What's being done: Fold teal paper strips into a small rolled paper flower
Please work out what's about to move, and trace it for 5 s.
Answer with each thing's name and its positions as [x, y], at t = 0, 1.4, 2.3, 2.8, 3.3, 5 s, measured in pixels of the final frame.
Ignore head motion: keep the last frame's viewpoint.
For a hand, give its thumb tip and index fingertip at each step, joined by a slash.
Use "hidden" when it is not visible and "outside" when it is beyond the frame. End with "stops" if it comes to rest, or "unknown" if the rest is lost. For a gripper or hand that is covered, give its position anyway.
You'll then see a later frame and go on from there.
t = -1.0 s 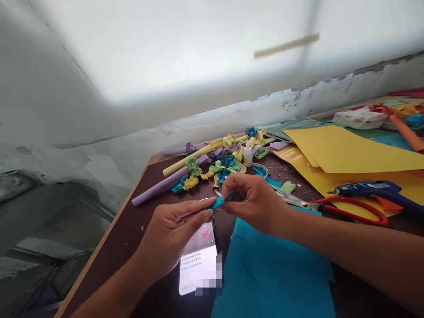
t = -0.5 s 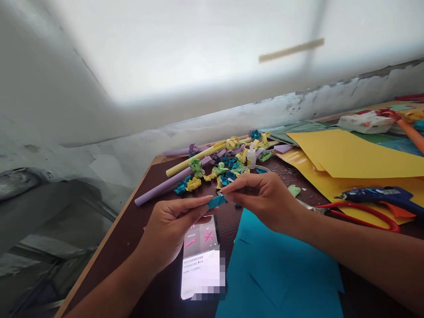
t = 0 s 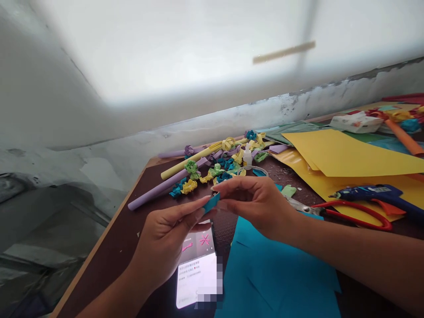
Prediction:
bundle of folded teal paper petals: [211, 203] [206, 212] [213, 211] [211, 216] [203, 201] [181, 210]
narrow folded teal paper piece: hidden hidden hidden [257, 190] [258, 192] [244, 190]
left hand: [204, 209]/[208, 198] [195, 214]/[198, 207] [206, 224]/[209, 223] [205, 219]/[209, 217] [200, 208]/[202, 211] [199, 207]/[198, 217]
right hand: [217, 208]/[214, 192] [222, 211]/[211, 200] [217, 214]/[210, 205] [259, 176]/[259, 181] [267, 192]/[255, 188] [245, 185]/[250, 184]

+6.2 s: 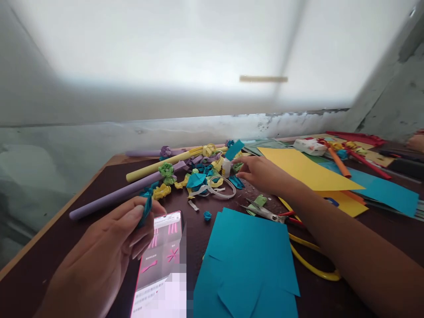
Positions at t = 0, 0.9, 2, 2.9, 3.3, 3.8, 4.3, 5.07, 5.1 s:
bundle of folded teal paper petals: [146, 208] [153, 227] [159, 235] [168, 228] [187, 227] [184, 262] hidden hidden hidden
narrow folded teal paper piece: [234, 150] [188, 222] [191, 220] [186, 231] [181, 248] hidden hidden hidden hidden
left hand: [145, 199]/[157, 211] [184, 231]/[176, 218] [186, 228]/[185, 246] [171, 229]/[186, 231] [191, 232]/[204, 232] [180, 259]/[197, 260] [178, 262]/[178, 289] [178, 264]/[155, 284] [175, 266]/[151, 283]
right hand: [238, 174]/[232, 163] [202, 225]/[190, 224] [190, 235]/[178, 216] [200, 226]/[189, 224] [196, 243]/[197, 242] [226, 246]/[214, 232] [194, 185]/[190, 171] [155, 182]/[158, 188] [155, 181]/[158, 188]

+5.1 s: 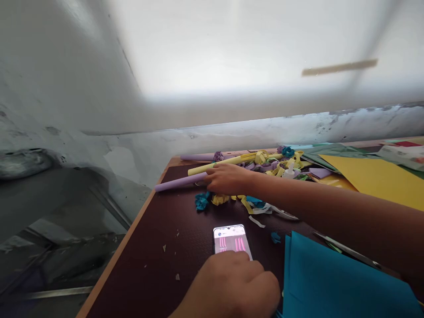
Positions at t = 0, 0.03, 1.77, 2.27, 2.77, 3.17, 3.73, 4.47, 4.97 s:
bundle of folded teal paper petals: hidden hidden hidden [245, 227] [200, 203] [199, 206] [200, 198] [261, 247] [266, 265]
wide folded teal paper piece: hidden hidden [255, 202] [255, 202] [255, 202] [239, 206] [245, 199] hidden [399, 291]
thin white tape ring: [294, 206] [294, 206] [294, 206] [262, 193] hidden hidden hidden hidden [314, 217]
right hand: [214, 187]/[216, 193] [214, 186]/[216, 193] [265, 194]/[252, 185] [270, 203]/[270, 203] unknown

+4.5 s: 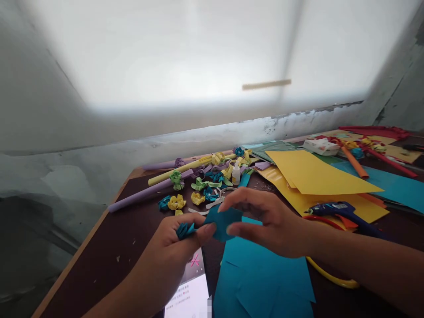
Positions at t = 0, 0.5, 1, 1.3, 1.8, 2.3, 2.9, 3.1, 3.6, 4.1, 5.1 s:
bundle of folded teal paper petals: [185, 231] [192, 244] [200, 248] [202, 250] [195, 241] [197, 239] [195, 240] [188, 238] [180, 233] [193, 243] [190, 241]
wide folded teal paper piece: [223, 221] [225, 228] [223, 238] [227, 242] [229, 226] [240, 226] [239, 217] [239, 215] [241, 218] [242, 233] [228, 233]
left hand: [218, 224]/[212, 245] [224, 235]/[216, 258] [231, 238]/[224, 256] [231, 240]/[230, 254] [207, 226]/[214, 224] [208, 222]/[220, 216] [208, 231]/[206, 250] [212, 221]/[196, 262] [203, 217]/[205, 230] [227, 237]/[221, 231] [224, 230]/[213, 226]
right hand: [226, 236]/[221, 218] [229, 239]/[229, 235] [227, 235]/[219, 216] [231, 233]/[226, 236] [232, 218]/[225, 206] [238, 218]/[237, 222] [231, 218]/[223, 207] [231, 218]/[221, 205] [232, 219]/[220, 204] [234, 230]/[230, 231] [229, 241]/[228, 241]

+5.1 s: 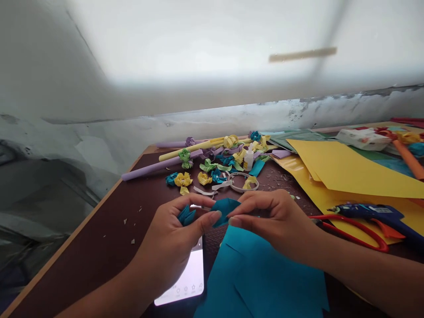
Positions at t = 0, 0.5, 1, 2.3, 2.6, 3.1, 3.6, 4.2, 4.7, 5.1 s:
bundle of folded teal paper petals: [186, 216] [189, 221] [189, 224] [185, 219] [187, 218] [186, 214] [188, 218] [189, 216] [191, 214] [193, 215]
wide folded teal paper piece: [225, 210] [222, 212] [226, 202] [226, 204] [226, 203] [225, 203] [228, 218] [228, 220] [230, 223] [228, 219]
left hand: [225, 211]/[214, 205] [229, 220]/[214, 196] [226, 220]/[220, 224] [229, 211]/[207, 203] [229, 209]/[209, 198] [224, 210]/[208, 192] [227, 212]/[224, 210] [234, 222]/[222, 219] [228, 213]/[218, 219] [228, 206]/[220, 220]
right hand: [229, 224]/[228, 223] [227, 225]/[231, 221] [229, 223]/[231, 216] [228, 223]/[247, 214] [228, 226]/[247, 217] [232, 216]/[243, 191] [232, 210]/[231, 209] [232, 222]/[224, 211] [229, 217]/[228, 207] [231, 215]/[226, 205]

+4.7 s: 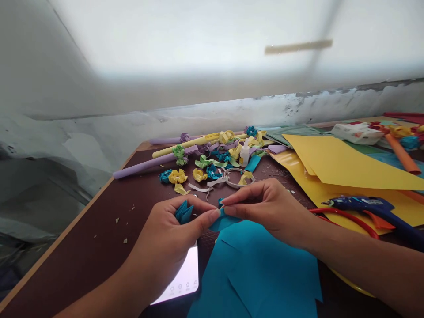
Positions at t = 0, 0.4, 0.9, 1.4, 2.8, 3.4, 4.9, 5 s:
bundle of folded teal paper petals: [184, 212] [186, 212] [186, 215] [192, 219] [187, 219] [192, 233] [216, 209] [217, 231]
wide folded teal paper piece: [225, 220] [222, 216] [222, 217] [227, 220] [222, 219] [223, 213] [244, 220] [237, 222]
left hand: [222, 210]/[213, 216] [222, 202]/[214, 217] [223, 209]/[215, 219] [230, 212]/[226, 224] [225, 218]/[220, 227] [224, 222]/[223, 226] [236, 215]/[237, 190] [231, 207]/[235, 187]
right hand: [223, 214]/[222, 204] [226, 212]/[220, 201] [222, 213]/[222, 208] [220, 215]/[221, 215] [231, 232]/[223, 226] [227, 215]/[230, 199] [243, 226]/[241, 228] [244, 227]/[241, 228]

